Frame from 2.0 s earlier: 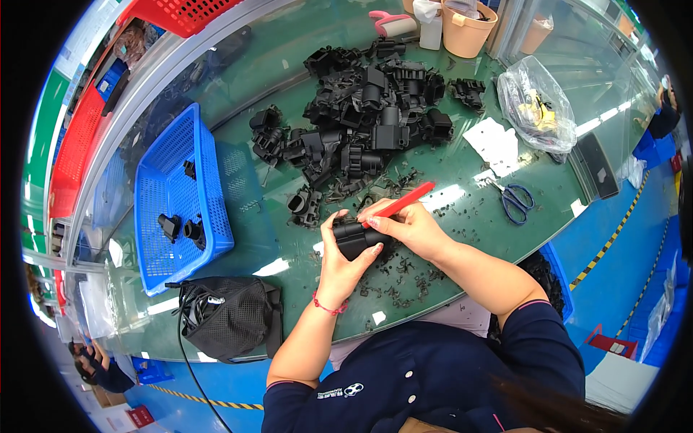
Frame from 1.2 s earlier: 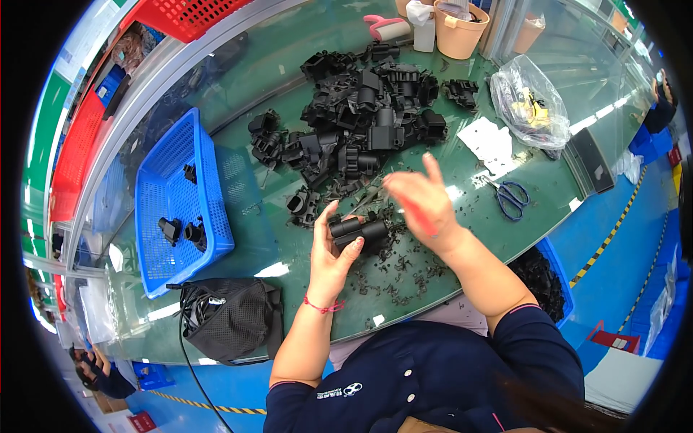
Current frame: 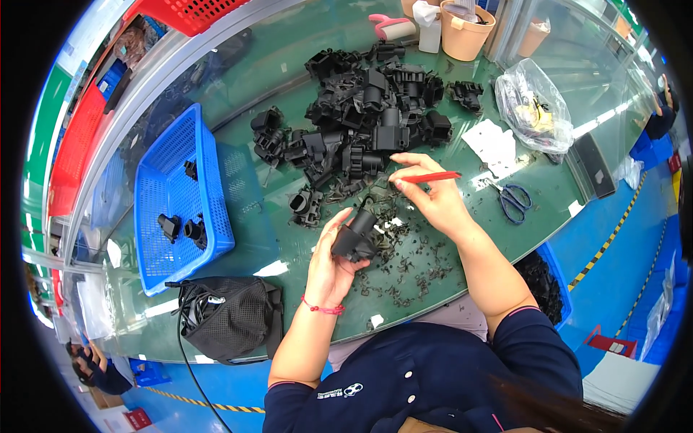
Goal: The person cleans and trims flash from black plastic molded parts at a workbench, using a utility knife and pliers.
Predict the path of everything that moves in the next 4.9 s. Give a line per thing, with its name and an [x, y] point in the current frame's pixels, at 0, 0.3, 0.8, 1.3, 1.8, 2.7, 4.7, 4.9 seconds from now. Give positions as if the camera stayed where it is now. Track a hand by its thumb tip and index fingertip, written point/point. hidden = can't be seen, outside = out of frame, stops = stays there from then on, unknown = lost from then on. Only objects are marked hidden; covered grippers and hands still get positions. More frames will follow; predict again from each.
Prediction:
red utility knife: [426, 178] [410, 209] [416, 195] [429, 188] [405, 229] [542, 158] [411, 200] [403, 215]
left hand: [329, 226]/[346, 211] [311, 223]/[353, 219] [366, 238]/[353, 224] [358, 241]/[352, 217] [372, 245]/[356, 213] [343, 232]/[332, 223] [366, 245]/[345, 210] [370, 246]/[347, 211]
right hand: [402, 181]/[397, 178] [381, 238]/[370, 233] [381, 216]/[376, 212] [396, 203]/[387, 206] [377, 231]/[370, 223] [534, 139]/[529, 129] [384, 221]/[377, 222] [380, 232]/[375, 228]

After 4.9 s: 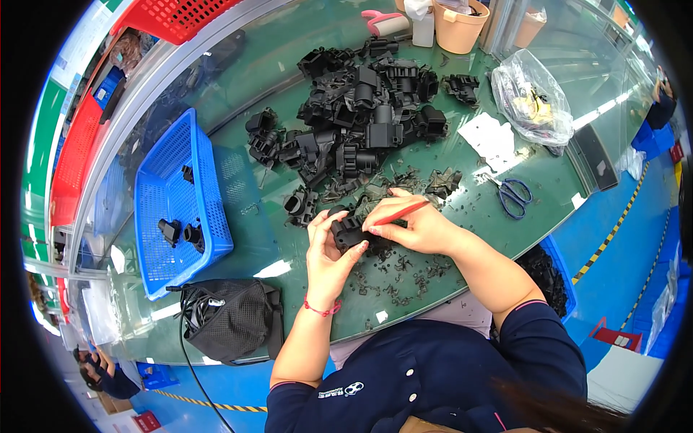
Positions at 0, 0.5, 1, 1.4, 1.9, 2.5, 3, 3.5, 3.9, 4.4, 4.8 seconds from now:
black molded plastic part: [348, 232] [328, 225] [343, 224] [342, 225] [343, 225] [341, 228] [344, 231] [342, 229] [341, 229] [343, 228] [334, 222]
red utility knife: [398, 213] [459, 151] [408, 192] [397, 207] [450, 161] [398, 200] [391, 216] [412, 190] [398, 226] [412, 208] [411, 215]
left hand: [366, 245]/[342, 211] [336, 231]/[322, 216] [351, 236]/[335, 216] [352, 238]/[336, 217] [354, 238]/[338, 218] [359, 240]/[339, 216] [354, 241]/[342, 218] [361, 241]/[338, 217] [361, 241]/[340, 217] [361, 240]/[338, 216] [352, 238]/[322, 214]
right hand: [375, 231]/[370, 227] [440, 151]/[428, 152] [377, 213]/[371, 212] [371, 224]/[366, 220] [417, 166]/[405, 168] [371, 218]/[363, 212] [367, 227]/[362, 222] [383, 197]/[379, 192] [370, 228]/[366, 221] [386, 200]/[385, 196] [377, 224]/[381, 222]

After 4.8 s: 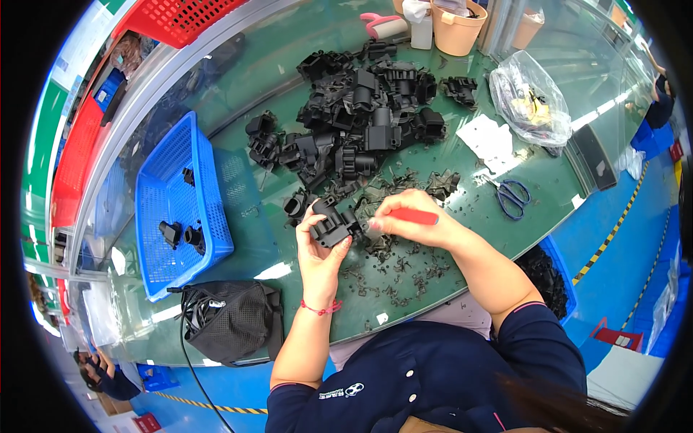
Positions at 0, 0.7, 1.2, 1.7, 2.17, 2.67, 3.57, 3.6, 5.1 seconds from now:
red utility knife: [409, 216] [403, 200] [392, 215] [439, 166] [396, 200] [390, 237] [396, 200] [396, 200] [415, 183]
left hand: [351, 239]/[321, 216] [340, 236]/[301, 214] [350, 240]/[306, 216] [334, 233]/[301, 217] [351, 241]/[305, 223] [352, 238]/[308, 221] [348, 236]/[305, 221] [349, 237]/[305, 222] [315, 229]/[330, 213]
right hand: [376, 226]/[379, 224] [372, 222]/[365, 215] [368, 232]/[363, 224] [405, 177]/[399, 174] [367, 220]/[361, 218] [366, 231]/[364, 225] [368, 218]/[361, 214] [368, 218]/[360, 215] [394, 187]/[393, 178]

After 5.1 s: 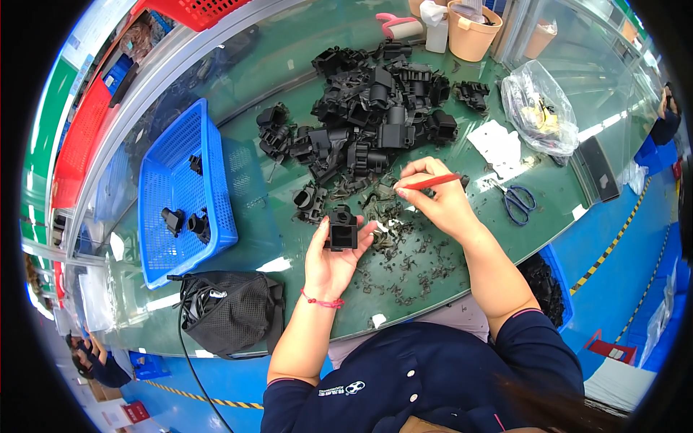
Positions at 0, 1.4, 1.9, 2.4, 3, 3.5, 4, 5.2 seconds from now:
black molded plastic part: [343, 229] [362, 230] [366, 234] [373, 237] [377, 239] [376, 240] [378, 240] [370, 237]
red utility knife: [429, 182] [419, 184] [418, 215] stops
blue-handled scissors: [514, 199] [514, 199] [511, 200] [429, 241] [421, 243] [422, 242] [433, 236] [497, 200]
left hand: [324, 222]/[339, 207] [341, 232]/[348, 205] [331, 226]/[357, 208] [350, 232]/[362, 206] [355, 234]/[366, 208] [352, 232]/[365, 207] [352, 232]/[366, 208] [382, 260]/[362, 209]
right hand: [406, 185]/[405, 176] [431, 200]/[435, 196] [517, 206]/[520, 193] [436, 251]/[430, 227] [431, 251]/[429, 233] [434, 255]/[429, 233] [433, 245]/[433, 227] [384, 231]/[369, 212]

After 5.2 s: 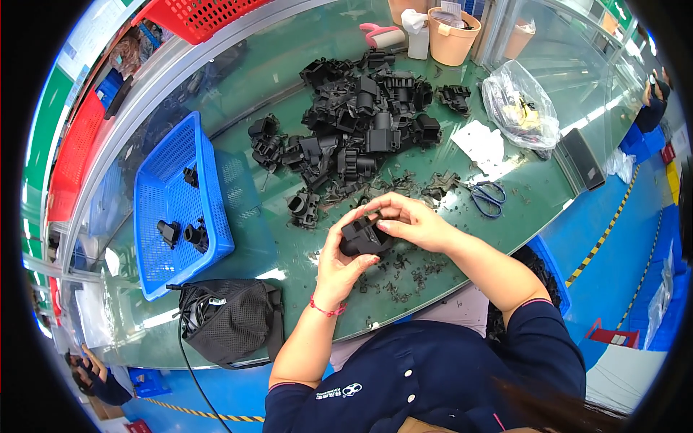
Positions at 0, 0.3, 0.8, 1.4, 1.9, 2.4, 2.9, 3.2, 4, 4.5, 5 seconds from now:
black molded plastic part: [364, 236] [349, 231] [354, 234] [349, 233] [351, 233] [351, 233] [357, 234] [358, 224] [351, 229] [370, 238] [372, 255]
blue-handled scissors: [483, 195] [483, 195] [483, 195] [483, 195] [483, 195] [483, 195] [483, 195] [483, 195] [483, 195] [480, 197] [427, 233]
left hand: [376, 257]/[355, 209] [368, 243]/[340, 210] [377, 245]/[352, 214] [367, 241]/[342, 213] [368, 240]/[343, 213] [370, 241]/[345, 213] [370, 245]/[352, 214] [359, 242]/[345, 206] [348, 236]/[338, 214] [360, 251]/[363, 221] [347, 249]/[366, 232]
right hand: [377, 229]/[362, 212] [372, 236]/[376, 225] [372, 232]/[380, 230] [376, 227]/[373, 220] [381, 216]/[384, 214] [376, 229]/[372, 223] [382, 219]/[384, 218] [380, 213]/[378, 213] [459, 189]/[458, 170] [490, 206]/[486, 191] [436, 248]/[429, 224]

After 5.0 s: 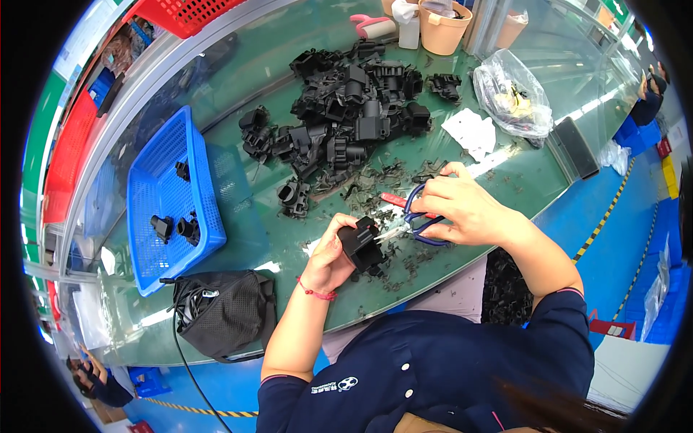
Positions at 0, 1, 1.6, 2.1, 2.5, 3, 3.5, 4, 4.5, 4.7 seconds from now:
black molded plastic part: [362, 244] [364, 250] [363, 249] [365, 250] [365, 249] [347, 235] [358, 222] stops
blue-handled scissors: [416, 220] [404, 229] [408, 228] [402, 234] [401, 234] [408, 220] [399, 221] [393, 210] stops
left hand: [335, 238]/[355, 221] [345, 244]/[357, 224] [344, 240]/[359, 224] [349, 243]/[363, 225] [348, 243]/[363, 225] [314, 222]/[339, 208] [368, 244]/[337, 210] [344, 241]/[344, 202] [367, 237]/[336, 207] [370, 238]/[342, 209]
right hand: [426, 236]/[418, 212] [418, 242]/[408, 222] [421, 240]/[414, 219] [413, 246]/[405, 227] [412, 244]/[405, 226] [411, 234]/[407, 216] [378, 235]/[384, 225] [395, 218]/[397, 197] [406, 225]/[401, 200] [401, 224]/[397, 204]

